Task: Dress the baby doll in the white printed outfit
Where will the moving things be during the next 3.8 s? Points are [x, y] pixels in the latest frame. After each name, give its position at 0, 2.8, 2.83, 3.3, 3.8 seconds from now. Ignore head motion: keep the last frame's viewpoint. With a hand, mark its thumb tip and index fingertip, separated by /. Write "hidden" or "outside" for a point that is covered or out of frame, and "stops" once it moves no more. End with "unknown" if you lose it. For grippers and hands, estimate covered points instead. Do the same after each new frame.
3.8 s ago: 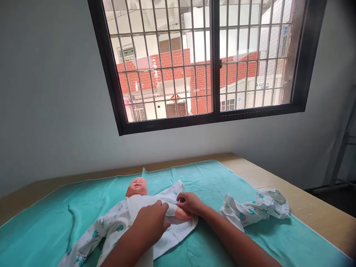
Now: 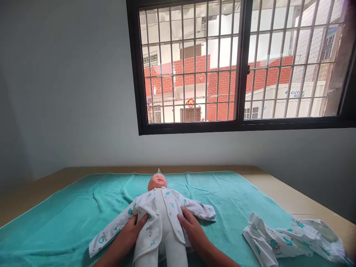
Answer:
baby doll: [161, 219] [159, 210] stops
white printed baby shirt: [158, 212] [155, 205] stops
white printed baby pants: [292, 240] [292, 240] [292, 240] [292, 240] [277, 239]

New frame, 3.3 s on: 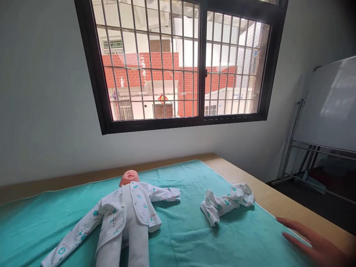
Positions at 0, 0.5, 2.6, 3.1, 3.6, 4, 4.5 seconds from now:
white printed baby pants: [227, 202] [219, 203] [109, 207] [109, 206] [118, 215] [133, 214] [121, 213]

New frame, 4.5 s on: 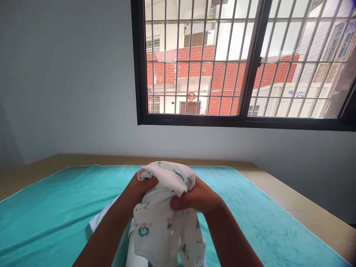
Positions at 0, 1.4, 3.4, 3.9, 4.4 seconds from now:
white printed baby pants: [167, 211] [166, 206] hidden hidden outside
right hand: [166, 212]/[155, 190] [158, 188]/[155, 178] unknown

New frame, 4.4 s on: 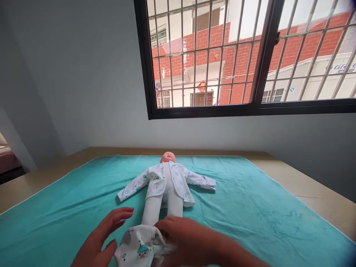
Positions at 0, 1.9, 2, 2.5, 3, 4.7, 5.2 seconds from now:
white printed baby pants: [142, 247] [169, 238] [167, 237] [160, 241] [165, 249] hidden [165, 218]
left hand: [128, 238]/[135, 222] [142, 229]/[147, 235] [147, 233]/[152, 231] [161, 217]/[162, 211] [169, 250]/[172, 235] unknown
right hand: outside/[154, 239] [183, 210]/[183, 218] [176, 214]/[170, 215] [170, 216]/[166, 224] [170, 222]/[164, 231] unknown

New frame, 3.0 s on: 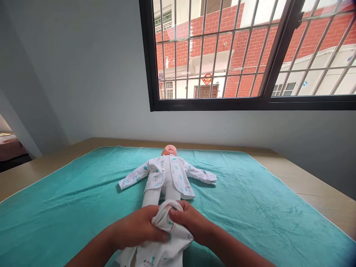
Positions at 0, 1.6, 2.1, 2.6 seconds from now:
white printed baby pants: [164, 239] hidden [165, 209] [170, 220]

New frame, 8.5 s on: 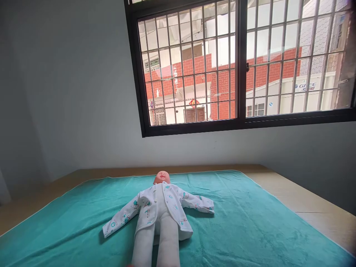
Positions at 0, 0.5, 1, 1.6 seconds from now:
white printed baby pants: hidden hidden [168, 266] outside

